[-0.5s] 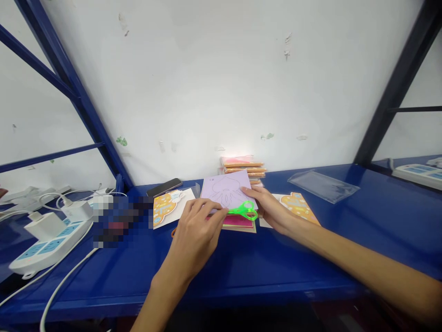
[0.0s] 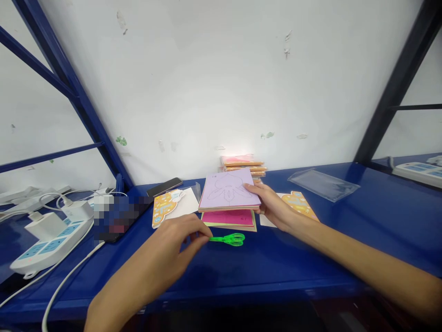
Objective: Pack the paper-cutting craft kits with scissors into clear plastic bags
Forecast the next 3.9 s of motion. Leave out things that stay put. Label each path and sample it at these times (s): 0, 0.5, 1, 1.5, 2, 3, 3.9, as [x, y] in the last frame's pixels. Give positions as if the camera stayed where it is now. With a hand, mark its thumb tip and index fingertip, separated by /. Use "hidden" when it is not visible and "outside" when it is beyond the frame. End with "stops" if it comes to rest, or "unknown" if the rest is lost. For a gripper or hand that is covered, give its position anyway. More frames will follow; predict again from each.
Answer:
purple-topped stack of craft paper: [229, 191] [228, 193] [224, 195] [215, 197] [210, 207] [188, 208] [198, 281]
green scissors: [230, 240] [241, 249] [240, 250] [240, 250] [240, 250] [240, 250] [252, 231]
left hand: [210, 235]/[212, 239] [225, 247]/[233, 253] [191, 195]/[192, 196] [203, 200]/[201, 186] [198, 214]/[200, 199] [181, 203]/[179, 192] [190, 258]/[181, 225]
right hand: [241, 185]/[241, 189] [240, 187]/[238, 189] [239, 188]/[232, 186] [235, 196]/[228, 192] [229, 207]/[226, 207] [231, 243]/[236, 230] [256, 232]/[254, 230]

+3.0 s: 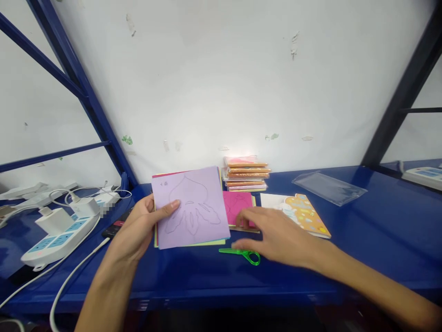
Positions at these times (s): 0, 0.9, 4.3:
purple-topped stack of craft paper: [191, 207] [199, 280] [210, 270]
green scissors: [242, 253] [254, 232] [260, 234]
left hand: [184, 202]/[182, 191] [192, 257]/[184, 223] unknown
right hand: [233, 244]/[239, 230] [258, 233]/[257, 231] [312, 202]/[318, 208]

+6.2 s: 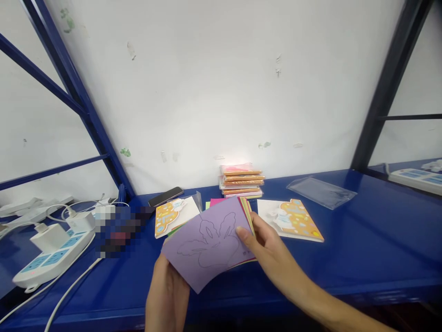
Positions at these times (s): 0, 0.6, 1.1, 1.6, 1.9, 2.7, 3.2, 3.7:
purple-topped stack of craft paper: [209, 243] [226, 241] [224, 236] [73, 200] [78, 200] [137, 196] [190, 205] [211, 249]
orange and white rabbit cover card: [174, 215] [174, 215] [174, 215] [174, 215] [174, 219] [192, 172] [241, 202] [237, 255]
left hand: [175, 226]/[193, 219] [217, 235]/[203, 223] [211, 228]/[202, 222] [77, 196]/[37, 190] [76, 195]/[42, 194] [121, 198]/[102, 189] [178, 200]/[168, 194] [206, 247]/[192, 239]
right hand: [240, 226]/[230, 219] [229, 241]/[231, 222] [223, 241]/[221, 220] [178, 225]/[154, 219] [163, 241]/[153, 239] [189, 137]/[199, 157] [253, 165]/[261, 190] [243, 233]/[238, 232]

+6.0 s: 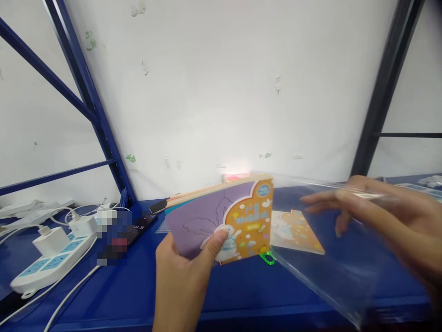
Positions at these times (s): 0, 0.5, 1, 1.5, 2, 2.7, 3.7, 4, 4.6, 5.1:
purple-topped stack of craft paper: [221, 221] [207, 213] [213, 220] [209, 216] [212, 219] [212, 227] [211, 222] [219, 242] [231, 195] [235, 233]
orange and white rabbit cover card: [245, 226] [230, 217] [235, 223] [231, 219] [232, 223] [228, 232] [228, 227] [224, 232] [235, 219] [235, 249]
clear plastic bag: [328, 240] [324, 243] [321, 246] [312, 243] [307, 242] [301, 236] [262, 224] [249, 231] [242, 222] [235, 233]
left hand: [227, 229]/[204, 212] [213, 216]/[194, 203] [216, 221]/[202, 212] [211, 218]/[198, 204] [213, 217]/[200, 203] [213, 220]/[204, 209] [215, 218]/[200, 207] [206, 235]/[203, 230] [213, 221]/[163, 184] [213, 215]/[209, 210]

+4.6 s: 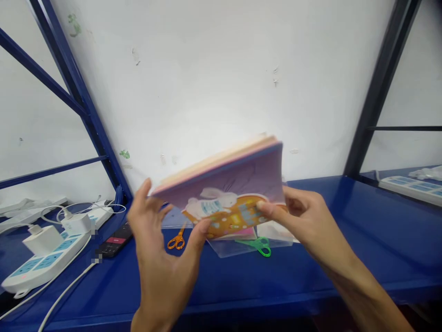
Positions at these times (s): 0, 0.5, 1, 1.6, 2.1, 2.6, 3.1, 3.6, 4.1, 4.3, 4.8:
purple-topped stack of craft paper: [227, 189] [231, 228] [219, 242] [224, 241] [228, 241] [234, 244] [235, 244] [235, 245] [237, 243] [237, 244] [230, 241]
green scissors: [256, 244] [256, 244] [256, 244] [267, 231] hidden hidden hidden [232, 230] [239, 261] [238, 259] [231, 257]
orange and white rabbit cover card: [231, 213] [231, 244] [219, 256] [222, 255] [226, 256] [231, 258] [232, 259] [234, 259] [233, 258] [232, 259] [227, 255]
clear plastic bag: [238, 217] [231, 228] [219, 242] [224, 241] [228, 241] [234, 244] [235, 244] [235, 245] [237, 243] [237, 244] [230, 241]
left hand: [208, 216]/[155, 179] [209, 210]/[205, 205] [203, 219]/[198, 222] [206, 210]/[201, 214] [213, 216]/[207, 212] [215, 215]/[213, 216] [219, 222]/[214, 214] [221, 224]/[218, 215] [223, 227]/[217, 214] [219, 222]/[215, 217] [209, 224]/[208, 216]
right hand: [256, 206]/[252, 203] [249, 207]/[241, 200] [272, 259]/[261, 242] [268, 245]/[273, 238] [287, 233]/[277, 221] [272, 215]/[266, 201] [267, 213]/[258, 198] [255, 226]/[232, 210] [255, 223]/[251, 194] [258, 227]/[249, 210] [258, 224]/[262, 227]

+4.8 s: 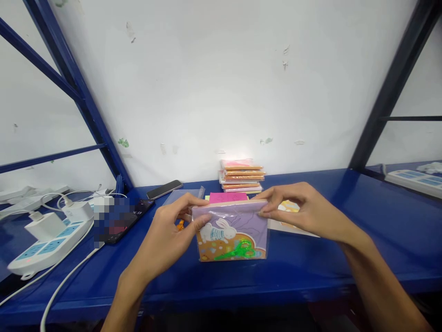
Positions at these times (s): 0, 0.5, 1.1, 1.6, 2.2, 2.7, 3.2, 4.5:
purple-topped stack of craft paper: [232, 231] [233, 230] [232, 234] [233, 234] [233, 234] [231, 233] [224, 223] [241, 161]
green scissors: [238, 250] [238, 249] [239, 251] [239, 252] [239, 253] [238, 252] [235, 242] [247, 159]
orange and white rabbit cover card: [229, 244] [228, 243] [228, 245] [230, 246] [234, 248] [229, 245] [223, 238] [242, 163]
clear plastic bag: [232, 231] [233, 230] [232, 233] [233, 233] [233, 233] [231, 233] [224, 222] [241, 160]
left hand: [210, 213]/[209, 206] [209, 214]/[198, 220] [205, 212]/[186, 227] [219, 218]/[210, 222] [218, 221]/[208, 228] [207, 222]/[210, 224] [200, 200]/[200, 195] [226, 229]/[220, 208]
right hand: [262, 215]/[265, 218] [260, 209]/[262, 213] [254, 213]/[271, 212] [248, 217]/[250, 215] [255, 222]/[253, 220] [264, 219]/[247, 210] [249, 238]/[250, 231] [285, 181]/[284, 187]

